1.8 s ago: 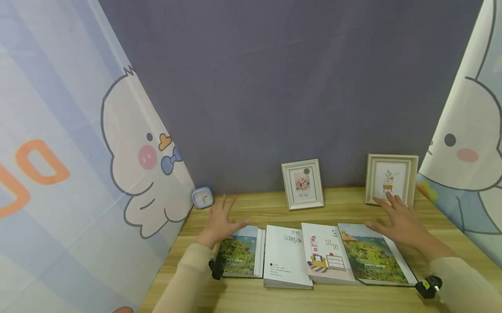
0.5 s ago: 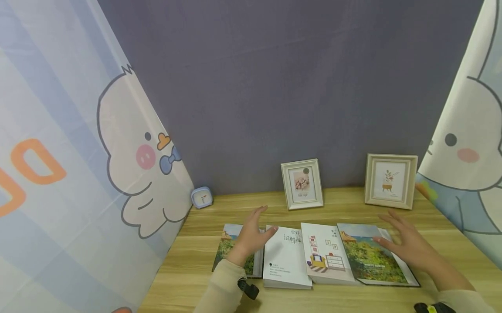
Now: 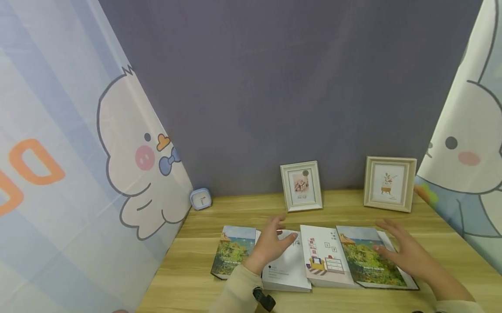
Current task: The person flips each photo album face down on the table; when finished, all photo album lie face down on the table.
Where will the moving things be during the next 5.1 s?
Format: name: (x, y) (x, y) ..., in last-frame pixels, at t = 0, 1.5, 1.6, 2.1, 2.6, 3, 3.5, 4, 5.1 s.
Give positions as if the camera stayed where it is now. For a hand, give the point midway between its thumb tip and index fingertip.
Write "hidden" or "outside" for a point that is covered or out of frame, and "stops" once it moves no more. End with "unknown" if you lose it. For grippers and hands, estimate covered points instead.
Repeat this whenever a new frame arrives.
green landscape-cover photo album: (374, 257) (374, 257) (374, 257) (373, 258) (374, 257) (372, 254) (369, 251) (365, 247) (365, 243)
left hand: (294, 228) (342, 253) (344, 254) (353, 259) (356, 257) (352, 252) (356, 256) (356, 255) (366, 258)
right hand: (380, 239) (375, 257) (376, 258) (377, 260) (378, 262) (377, 258) (379, 253) (375, 251) (379, 244)

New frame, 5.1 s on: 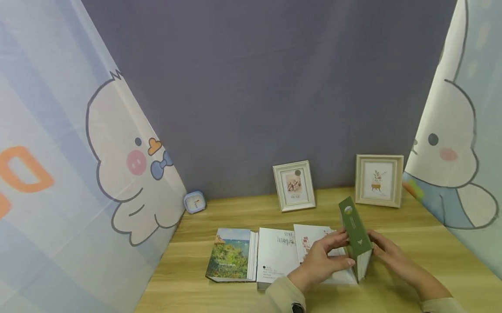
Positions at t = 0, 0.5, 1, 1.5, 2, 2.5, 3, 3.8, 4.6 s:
green landscape-cover photo album: (356, 239) (364, 240) (372, 242) (376, 245) (378, 248) (379, 250) stops
left hand: (357, 253) (364, 259) (368, 270) (376, 273) (380, 278) (383, 281) (384, 281) (383, 276) (340, 248)
right hand: (370, 239) (382, 233) (392, 232) (399, 233) (405, 241) (404, 245) (404, 250) (401, 245) (377, 238)

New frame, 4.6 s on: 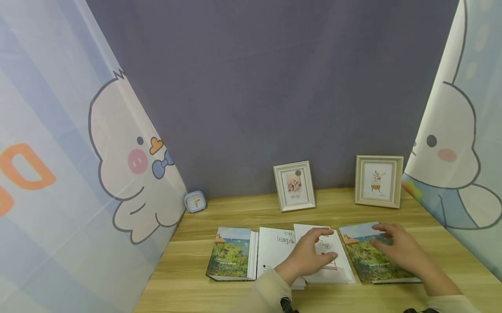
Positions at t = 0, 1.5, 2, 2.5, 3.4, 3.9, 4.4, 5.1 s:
illustrated photo album with pink spine: (322, 254) (322, 254) (322, 253) (322, 253) (321, 250) (319, 247) (314, 244) (313, 244)
left hand: (340, 247) (293, 247) (297, 255) (303, 263) (303, 255) (304, 252) (305, 252) (310, 258)
right hand: (376, 238) (325, 250) (325, 259) (325, 265) (324, 260) (324, 256) (324, 253) (323, 252)

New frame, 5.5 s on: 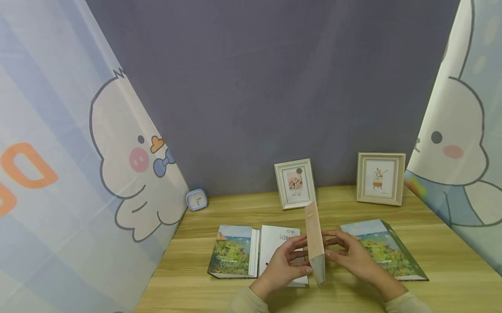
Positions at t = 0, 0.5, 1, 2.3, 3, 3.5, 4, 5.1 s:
illustrated photo album with pink spine: (315, 242) (323, 242) (331, 242) (338, 247) (335, 250) (331, 251) (330, 251) (326, 252)
left hand: (312, 256) (318, 257) (326, 257) (337, 265) (334, 265) (330, 267) (326, 268) (323, 270)
right hand: (325, 247) (337, 238) (346, 235) (359, 245) (355, 252) (350, 257) (346, 258) (341, 261)

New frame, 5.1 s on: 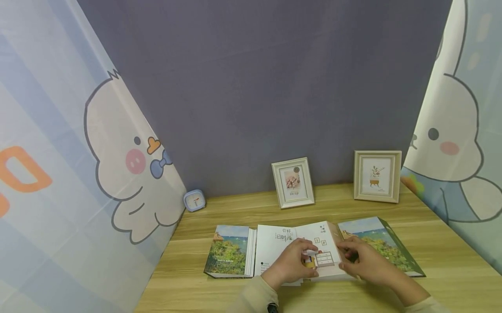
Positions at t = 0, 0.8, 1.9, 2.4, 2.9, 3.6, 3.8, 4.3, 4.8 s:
white photo album with black lettering: (278, 255) (278, 255) (278, 255) (278, 255) (277, 255) (276, 253) (275, 252) (272, 250) (268, 247)
left hand: (321, 269) (309, 257) (257, 242) (254, 244) (260, 251) (259, 246) (258, 244) (255, 242) (251, 240)
right hand: (339, 259) (334, 252) (299, 255) (289, 263) (286, 271) (283, 270) (282, 269) (278, 266) (275, 261)

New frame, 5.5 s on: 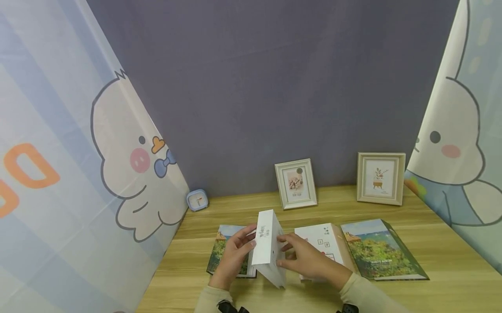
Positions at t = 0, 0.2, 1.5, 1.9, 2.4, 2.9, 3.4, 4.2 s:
white photo album with black lettering: (268, 247) (269, 247) (281, 247) (287, 249) (287, 250) (282, 250) (276, 250) (270, 252)
left hand: (255, 238) (256, 240) (272, 247) (278, 252) (282, 257) (281, 257) (276, 258) (275, 261)
right hand: (276, 255) (277, 251) (291, 242) (297, 243) (301, 246) (297, 246) (291, 249) (289, 254)

